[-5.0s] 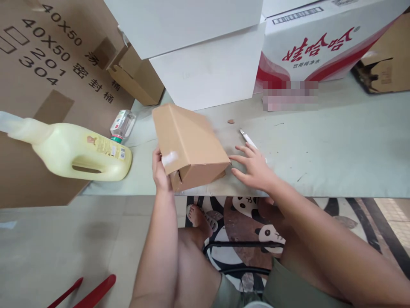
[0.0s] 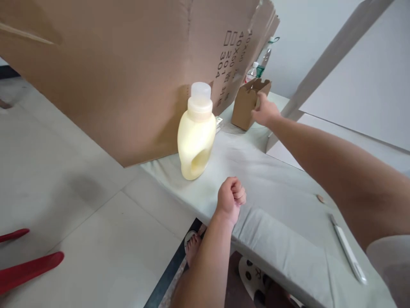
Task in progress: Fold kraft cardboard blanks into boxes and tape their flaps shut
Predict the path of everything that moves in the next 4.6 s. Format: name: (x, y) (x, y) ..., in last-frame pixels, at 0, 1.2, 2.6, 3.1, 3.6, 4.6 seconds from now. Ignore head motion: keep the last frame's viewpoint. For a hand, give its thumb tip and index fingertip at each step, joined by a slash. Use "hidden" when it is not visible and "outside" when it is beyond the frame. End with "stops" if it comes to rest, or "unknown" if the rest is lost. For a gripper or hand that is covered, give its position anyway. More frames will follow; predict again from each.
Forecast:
kraft cardboard box: (249, 104) (325, 238) (311, 196) (321, 212) (282, 205) (291, 207)
white utility knife: (348, 250) (348, 250) (348, 250) (353, 247) (359, 244) hidden
left hand: (239, 178)/(229, 193) (328, 219)/(323, 205) (317, 214)/(297, 226) (323, 220)/(304, 203) (335, 223)/(321, 205) (339, 225)/(330, 208)

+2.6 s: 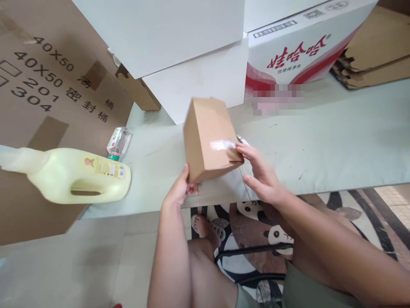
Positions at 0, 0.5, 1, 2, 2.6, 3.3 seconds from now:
kraft cardboard box: (211, 139) (217, 149) (200, 163) (205, 159) (207, 156) (210, 153)
white utility knife: (243, 142) (247, 145) (251, 149) hidden (257, 183) (243, 145)
left hand: (191, 162)/(204, 173) (194, 163)/(191, 157) (180, 168)/(183, 156) (186, 166)/(187, 154) (187, 162)/(190, 152) (172, 161)/(173, 159)
right hand: (240, 177)/(232, 151) (243, 170)/(233, 159) (247, 159)/(246, 147) unknown

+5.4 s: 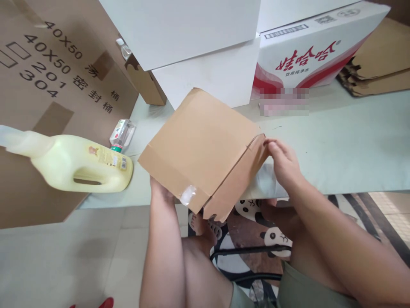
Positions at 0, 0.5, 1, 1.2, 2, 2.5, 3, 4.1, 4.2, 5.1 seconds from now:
kraft cardboard box: (204, 154) (235, 197) (223, 182) (225, 178) outside (381, 51) stops
kraft cardboard box: (146, 82) (146, 82) (146, 82) (146, 82) (146, 82) (146, 82) (146, 82) (156, 129) (161, 132) (223, 161)
left hand: (166, 155)/(172, 158) (198, 168)/(192, 164) (166, 153)/(181, 155) (173, 157)/(177, 155) (163, 158)/(173, 160) (169, 155)/(175, 156) (153, 177)/(150, 175) (116, 184)/(116, 187) (106, 183)/(110, 181) (178, 156)/(184, 151)

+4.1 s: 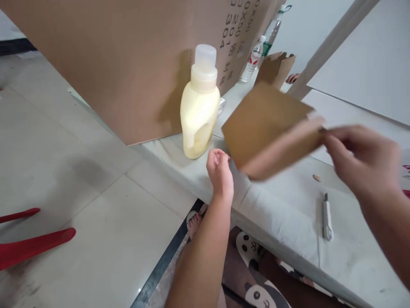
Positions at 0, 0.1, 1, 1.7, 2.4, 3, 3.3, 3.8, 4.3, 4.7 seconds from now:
kraft cardboard box: (270, 130) (276, 136) (361, 218) (338, 213) (369, 197) (355, 203) (341, 200) (341, 200) (338, 198) (337, 198)
white utility knife: (327, 217) (327, 217) (327, 217) (327, 217) (327, 217) (327, 217) (331, 212) (399, 216) outside outside
left hand: (229, 154)/(226, 156) (237, 151)/(237, 151) (339, 185)/(316, 176) (295, 170)/(297, 163) (334, 216)/(308, 220) (341, 200)/(336, 185) stops

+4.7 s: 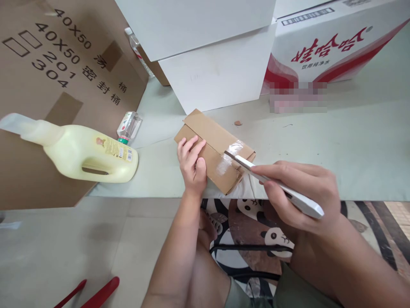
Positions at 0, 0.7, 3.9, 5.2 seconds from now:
kraft cardboard box: (215, 151) (215, 150) (219, 164) (220, 156)
white utility knife: (275, 184) (269, 177) hidden hidden
right hand: (269, 180)/(251, 181) (265, 176)/(249, 177) (276, 142)/(269, 148) (246, 156)/(255, 156)

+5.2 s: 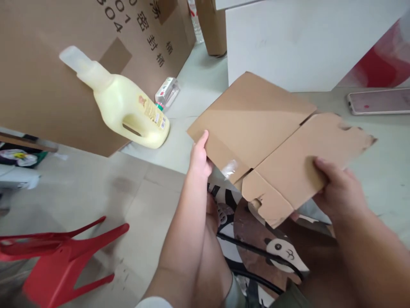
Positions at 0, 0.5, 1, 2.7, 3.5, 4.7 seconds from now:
kraft cardboard box: (272, 147) outside hidden hidden hidden hidden
kraft cardboard box: (213, 27) (213, 27) (213, 27) (213, 27) (213, 27) (213, 48)
left hand: (211, 127)/(214, 128) (205, 128)/(210, 130) (212, 127)/(216, 132) (165, 138)/(174, 124) (174, 134)/(186, 121) (173, 138)/(173, 141)
right hand: (315, 157)/(322, 159) outside unknown

